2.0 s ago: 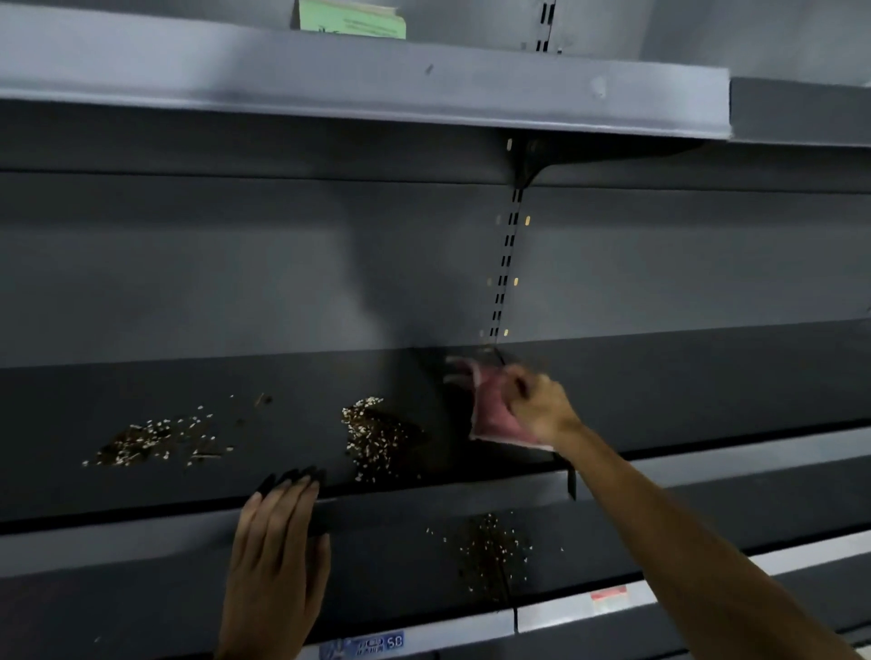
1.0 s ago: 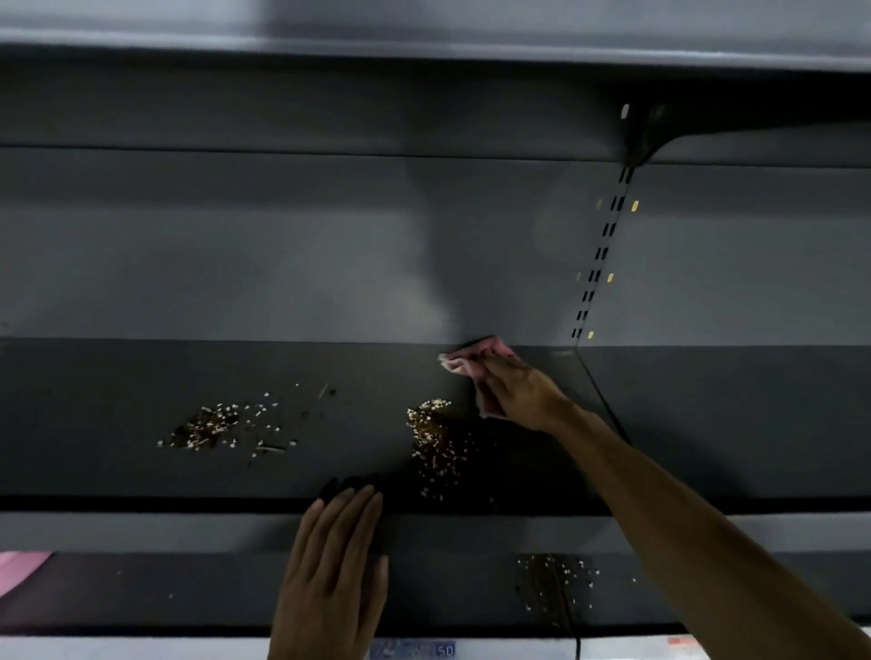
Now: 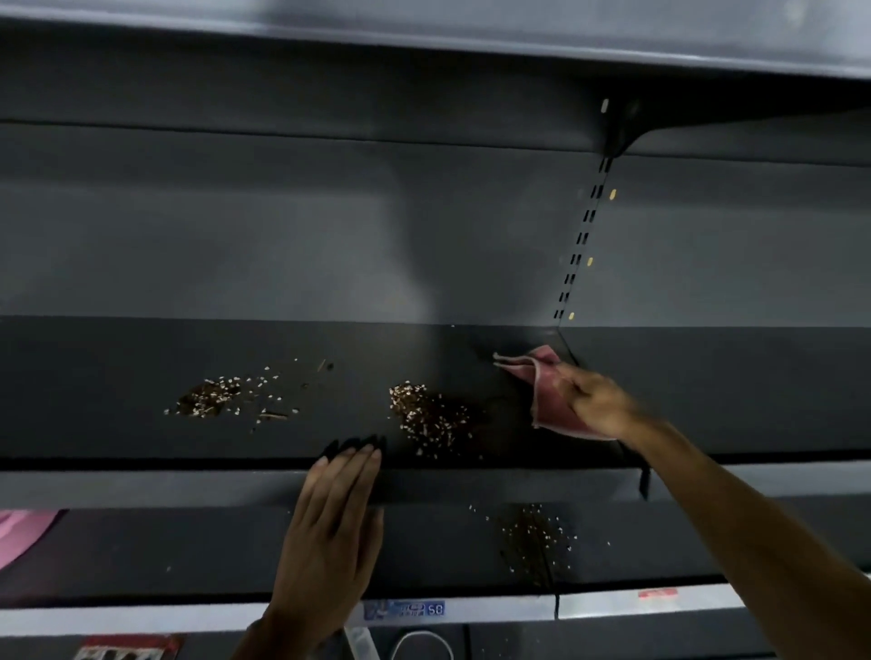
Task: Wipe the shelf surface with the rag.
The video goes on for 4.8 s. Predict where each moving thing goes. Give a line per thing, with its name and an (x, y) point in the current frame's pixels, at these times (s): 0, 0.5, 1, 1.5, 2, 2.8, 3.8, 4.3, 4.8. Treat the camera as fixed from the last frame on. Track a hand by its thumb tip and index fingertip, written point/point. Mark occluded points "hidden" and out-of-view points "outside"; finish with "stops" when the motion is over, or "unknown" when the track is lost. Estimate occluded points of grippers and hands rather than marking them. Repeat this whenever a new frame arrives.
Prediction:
pink rag: (551, 392) (467, 409) (358, 405) (266, 402) (287, 376) (531, 347) (330, 353) (474, 320) (467, 342)
pile of brown and white crumbs: (431, 418) (421, 415) (331, 405) (223, 400) (246, 407) stops
left hand: (378, 505)/(372, 454) (326, 503)/(328, 453) (242, 499)/(255, 449) (198, 493)/(209, 448) (196, 484)/(206, 448) (201, 475)/(205, 438) (207, 474)/(216, 438) (212, 474)/(217, 435) (208, 464)/(217, 435)
right hand: (559, 382)/(548, 364) (475, 404)/(466, 381) (367, 396)/(366, 380) (283, 388)/(285, 385) (298, 346)/(303, 353) (537, 319)/(542, 321) (335, 345)/(333, 334) (484, 290)/(476, 299) (468, 332)/(466, 319)

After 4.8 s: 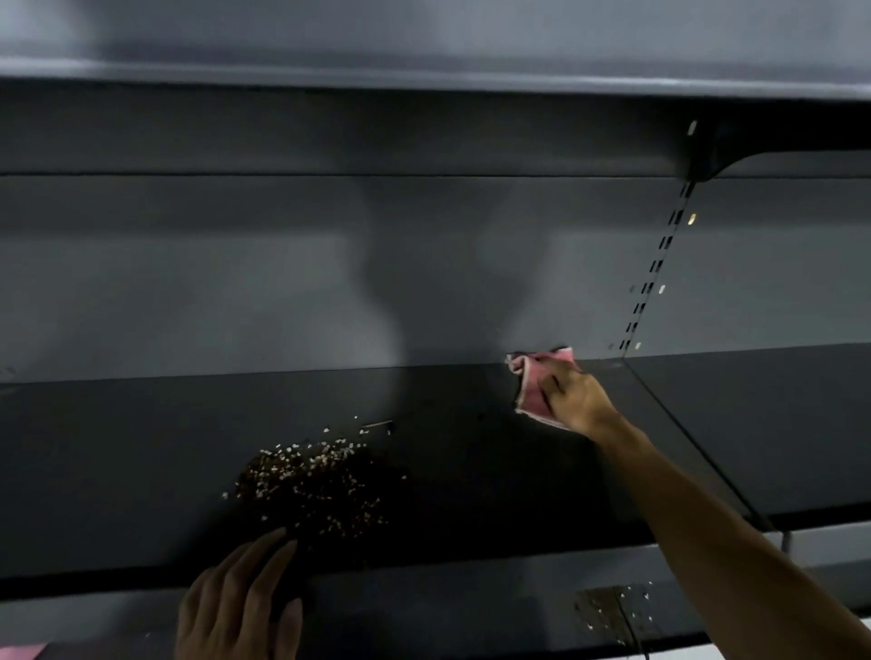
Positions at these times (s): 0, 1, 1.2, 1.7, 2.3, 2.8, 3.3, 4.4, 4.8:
pink rag: (539, 385) (471, 366) (543, 376) (421, 392) (361, 398) (550, 434) (413, 478) (405, 407) (473, 402)
pile of brown and white crumbs: (313, 483) (313, 483) (313, 483) (313, 483) (313, 483) (313, 483) (314, 486) (212, 502) (212, 502)
left hand: (300, 576)/(299, 530) (293, 586)/(290, 537) (294, 586)/(290, 538) (295, 585)/(295, 537) (289, 594)/(289, 550) (137, 600)/(147, 547) (129, 600)/(141, 555) (115, 592)/(133, 551) (117, 594)/(140, 549)
right hand: (542, 375)/(534, 359) (486, 336)/(472, 339) (547, 343)/(527, 348) (428, 377)/(423, 363) (367, 370)/(354, 365) (550, 405)/(538, 401) (413, 473)/(404, 441) (418, 375)/(395, 383) (480, 385)/(485, 379)

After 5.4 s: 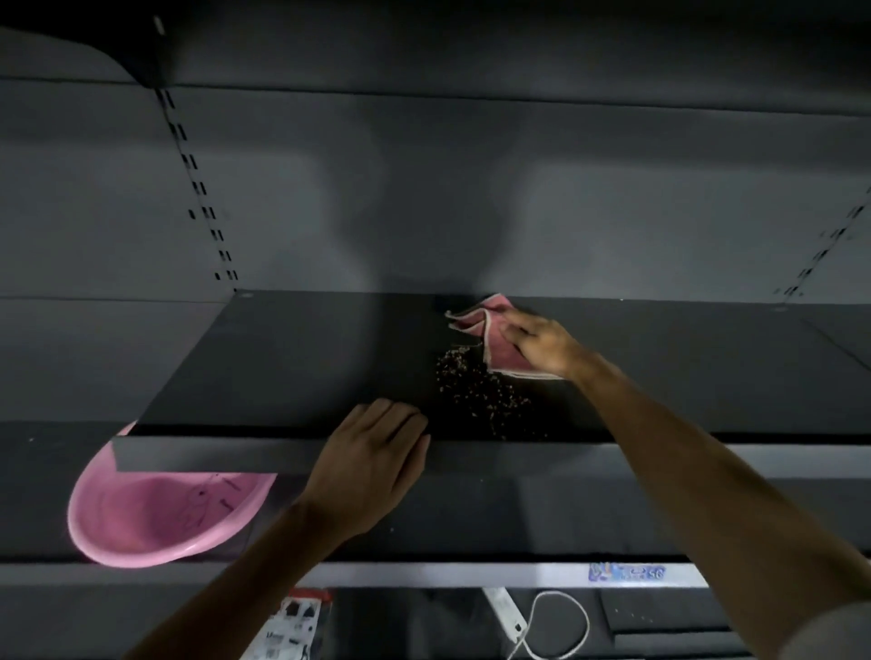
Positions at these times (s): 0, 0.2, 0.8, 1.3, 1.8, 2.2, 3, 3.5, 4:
pink rag: (499, 336) (460, 347) (586, 343) (545, 388) (406, 376) (513, 323) (419, 353) (348, 354) (535, 399)
pile of brown and white crumbs: (479, 385) (480, 399) (450, 399) (452, 400) (372, 383) (383, 396) (383, 396) (329, 409) (329, 409)
left hand: (424, 436)/(422, 424) (410, 430)/(407, 425) (399, 426)/(393, 425) (394, 423)/(391, 420) (386, 419)/(382, 430) (343, 425)/(337, 429) (290, 433)/(285, 422) (239, 438)/(243, 428) (240, 438)/(242, 420)
right hand: (504, 329)/(495, 312) (468, 346)/(464, 329) (602, 318)/(571, 333) (547, 386)/(546, 372) (423, 373)/(416, 362) (531, 289)/(509, 305) (429, 346)/(422, 343) (361, 327)/(348, 324) (530, 378)/(533, 380)

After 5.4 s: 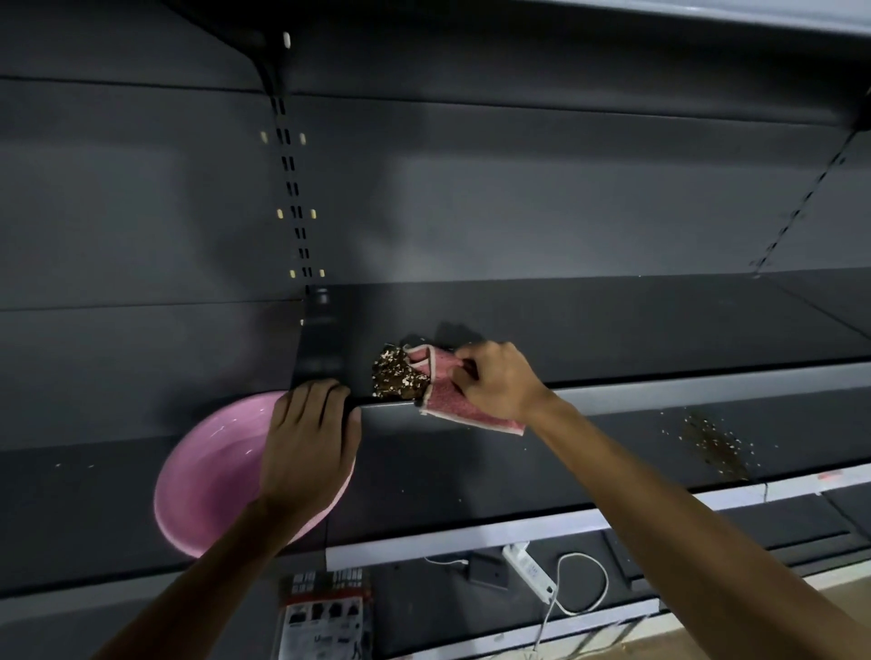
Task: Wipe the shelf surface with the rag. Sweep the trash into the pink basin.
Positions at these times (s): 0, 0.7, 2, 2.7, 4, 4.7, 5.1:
pink rag: (452, 386) (558, 315) (424, 344) (484, 347) (419, 346) stops
pink plastic basin: (237, 476) (237, 476) (237, 476) (237, 476) (260, 477) (266, 475) (265, 452)
left hand: (349, 407)/(340, 400) (330, 414)/(324, 402) (330, 409)/(324, 399) (320, 411)/(324, 394) (199, 533)/(148, 513) (179, 529)/(166, 515) (158, 494)/(147, 481)
right hand: (458, 369)/(460, 378) (559, 290)/(557, 299) (418, 323)/(405, 330) (483, 340)/(470, 325) (417, 341)/(414, 339) stops

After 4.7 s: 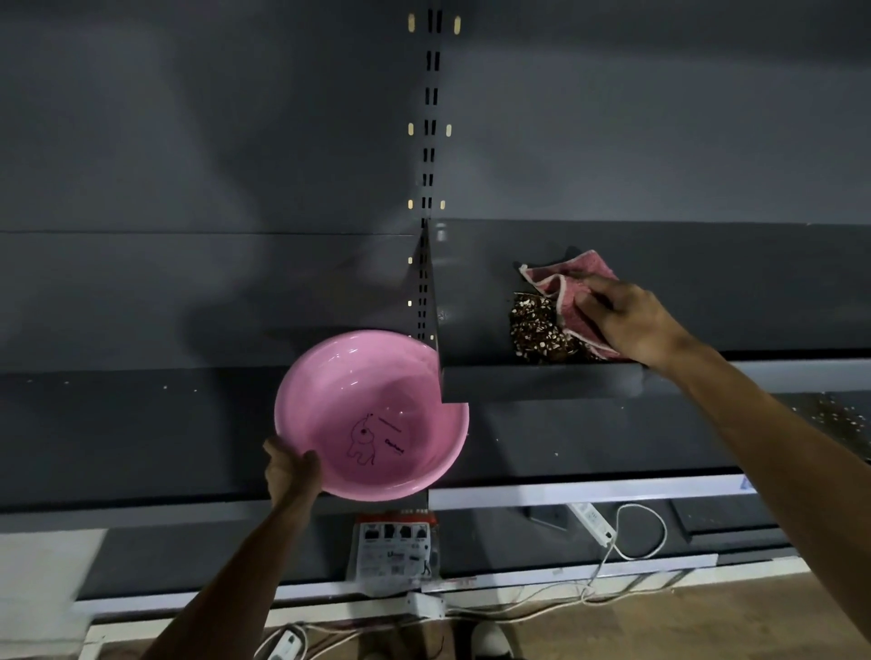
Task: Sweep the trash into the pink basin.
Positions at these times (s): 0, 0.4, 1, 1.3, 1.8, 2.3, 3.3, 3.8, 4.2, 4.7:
pink rag: (574, 297) (575, 299) (580, 302) (583, 301) (579, 301) (579, 301) (558, 302) (526, 313) (447, 315) (387, 326)
pink plastic basin: (370, 415) (374, 397) (361, 399) (358, 395) (308, 399) (305, 415) (374, 397) (383, 396) (394, 398) (394, 408)
pile of brown and white crumbs: (542, 329) (542, 329) (542, 329) (542, 329) (542, 329) (542, 329) (530, 331) (502, 334) (433, 352) (407, 439)
left hand: (306, 465)/(289, 449) (291, 433)/(277, 419) (236, 403)/(214, 360) (221, 400)/(205, 342) (160, 412)/(173, 355) (155, 402)/(152, 357) (240, 385)/(244, 347) (257, 380)/(257, 343) (265, 378)/(265, 340) (269, 382)/(276, 349)
right hand: (579, 294)/(566, 290) (580, 293)/(566, 292) (586, 294)/(569, 284) (588, 293)/(572, 287) (586, 291)/(571, 281) (585, 294)/(570, 286) (581, 277)/(566, 285) (555, 298)/(542, 311) (476, 299)/(470, 319) (409, 296)/(394, 322)

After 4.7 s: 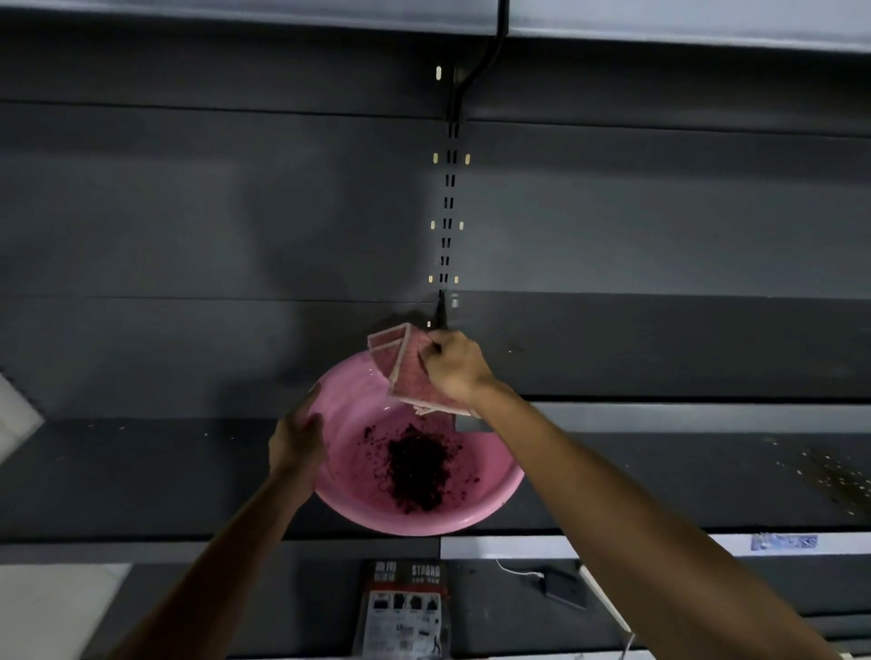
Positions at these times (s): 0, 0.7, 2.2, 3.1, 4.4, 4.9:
pink rag: (412, 367) (561, 307) (437, 343) (473, 400) (500, 348) (496, 337)
left hand: (313, 416)/(319, 390) (320, 414)/(322, 387) (327, 407)/(331, 379) (334, 409)/(336, 382) (328, 412)/(332, 386) (325, 426)/(326, 401)
right hand: (430, 345)/(417, 364) (575, 277)/(559, 283) (446, 315)/(430, 323) (480, 374)/(479, 388) (490, 362)/(494, 322) (477, 348)/(485, 319)

